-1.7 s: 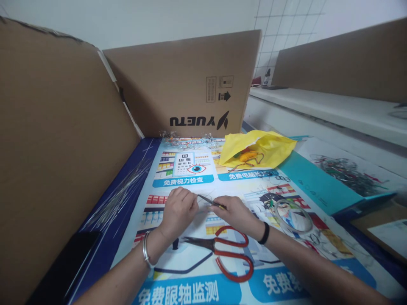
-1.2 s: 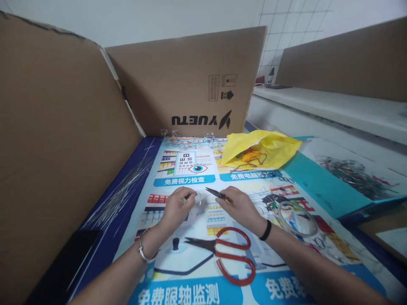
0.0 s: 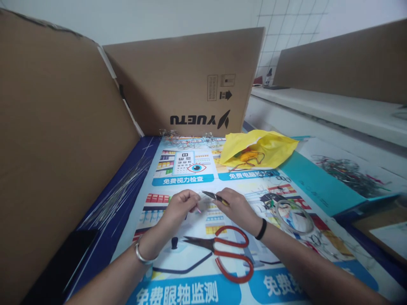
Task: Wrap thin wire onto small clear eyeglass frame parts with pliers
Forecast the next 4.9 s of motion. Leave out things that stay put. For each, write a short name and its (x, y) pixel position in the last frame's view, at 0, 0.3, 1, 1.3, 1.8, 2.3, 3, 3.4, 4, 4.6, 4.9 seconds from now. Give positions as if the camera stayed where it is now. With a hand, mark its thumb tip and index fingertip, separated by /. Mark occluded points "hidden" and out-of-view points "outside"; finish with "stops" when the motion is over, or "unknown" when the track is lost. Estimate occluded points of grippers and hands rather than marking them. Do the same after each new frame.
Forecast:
yellow-handled pliers: (220, 199) (221, 193) (223, 183) (224, 178) stops
thin wire bent into a loop: (201, 204) (188, 190) (190, 186) (191, 190) (192, 192) (192, 191) stops
left hand: (198, 197)/(199, 202) (183, 185)/(185, 189) (183, 183)/(187, 180) (183, 193)/(191, 192) (188, 195)/(191, 197) (187, 193)/(188, 196) (181, 187)/(185, 184) (186, 192)/(187, 186) (186, 193)/(187, 183) (188, 183)/(188, 183) (186, 185)/(186, 187)
right hand: (215, 201)/(216, 200) (218, 196)/(221, 193) (204, 186)/(201, 182) (197, 189)/(194, 190) (194, 196)/(197, 194) (195, 193)/(196, 195) (203, 183)/(198, 180) (200, 190)/(198, 186) (196, 192)/(197, 194) (198, 188)/(196, 184) (197, 189)/(197, 185)

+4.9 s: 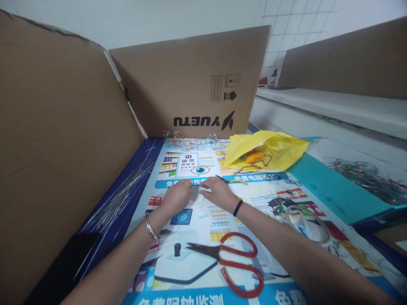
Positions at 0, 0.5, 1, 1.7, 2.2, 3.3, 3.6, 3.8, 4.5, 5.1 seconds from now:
left hand: (189, 187)/(190, 190) (193, 190)/(198, 190) (192, 188)/(194, 190) (184, 181)/(186, 182) (189, 191)/(189, 193) (186, 188)/(187, 187) (195, 200)/(197, 203) (185, 189)/(188, 192) (193, 197)/(194, 200) (193, 197)/(194, 200)
right hand: (201, 192)/(201, 188) (203, 189)/(201, 193) (203, 188)/(202, 191) (207, 182)/(204, 187) (205, 194)/(203, 195) (209, 186)/(203, 188) (204, 195)/(203, 195) stops

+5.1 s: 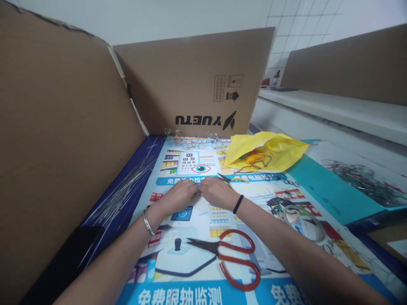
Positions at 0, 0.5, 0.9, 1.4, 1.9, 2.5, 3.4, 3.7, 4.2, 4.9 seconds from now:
left hand: (193, 194)/(195, 197) (193, 194)/(195, 197) (186, 180)/(186, 182) (190, 185)/(193, 182) (187, 182)/(190, 180) (191, 194)/(194, 183) (191, 196)/(193, 183) (191, 194)/(194, 185) (192, 193)/(193, 185) (189, 184)/(190, 177)
right hand: (202, 193)/(203, 193) (201, 193)/(203, 194) (206, 182)/(205, 184) (203, 184)/(200, 182) (204, 184)/(201, 182) (201, 192)/(199, 182) (201, 197)/(198, 181) (200, 196)/(198, 182) (200, 197)/(198, 182) (211, 189)/(208, 182)

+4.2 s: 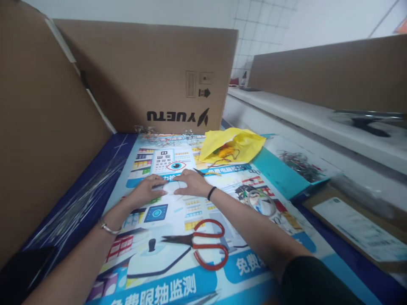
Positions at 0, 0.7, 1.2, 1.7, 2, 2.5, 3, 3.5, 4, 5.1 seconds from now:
short thin wire piece: hidden hidden hidden hidden hidden outside (180, 234) (177, 206) stops
left hand: (166, 192)/(168, 183) (162, 183)/(164, 175) (155, 205)/(157, 202) (149, 270)/(152, 273) (137, 298)/(132, 304) (139, 285)/(134, 293) (171, 243)/(173, 247) (172, 213)/(172, 216) (170, 214)/(171, 218) (176, 207)/(173, 207)
right hand: (175, 194)/(173, 179) (185, 185)/(182, 178) (199, 299)/(205, 280) outside outside outside (192, 238)/(193, 242) (186, 208)/(184, 211) (183, 210)/(182, 212) (177, 202)/(181, 202)

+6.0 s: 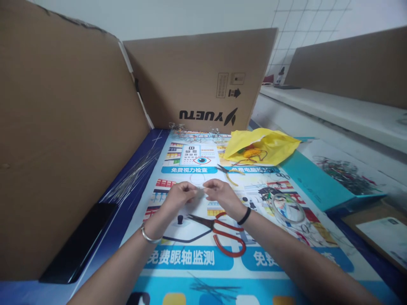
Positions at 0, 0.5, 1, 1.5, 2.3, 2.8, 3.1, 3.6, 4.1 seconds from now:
short thin wire piece: (200, 190) (185, 186) (182, 180) hidden hidden hidden hidden hidden hidden
short thin wire piece: hidden hidden hidden (204, 247) (204, 238) (205, 213) (203, 202) (203, 198) (200, 194)
left hand: (199, 191)/(196, 192) (182, 189)/(183, 190) (178, 180)/(179, 183) (198, 203)/(202, 206) (200, 218)/(203, 223) (199, 213)/(204, 219) (199, 205)/(199, 209) (197, 202)/(199, 206) (195, 197)/(197, 202)
right hand: (204, 188)/(205, 186) (215, 292)/(215, 303) (215, 278)/(214, 287) (214, 241)/(214, 248) (211, 249)/(207, 256) (214, 213)/(210, 217) (213, 205)/(210, 208) (209, 202)/(209, 204) (207, 197)/(205, 198)

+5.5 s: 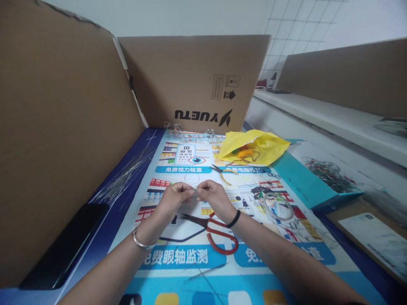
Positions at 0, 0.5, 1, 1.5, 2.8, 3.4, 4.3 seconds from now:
short thin wire piece: (195, 191) (180, 184) (179, 188) hidden hidden hidden hidden
short thin wire piece: hidden hidden hidden (192, 268) (198, 216) (198, 200) (195, 192)
left hand: (196, 192)/(192, 192) (175, 188)/(177, 188) (174, 191)/(176, 193) (178, 186)/(177, 191) (193, 224)/(196, 234) (189, 204)/(193, 210) (190, 193)/(191, 195)
right hand: (197, 190)/(199, 189) (207, 231)/(215, 233) (206, 288)/(209, 298) (211, 270)/(210, 269) (209, 224)/(207, 227) (206, 207)/(205, 208) (198, 195)/(199, 194)

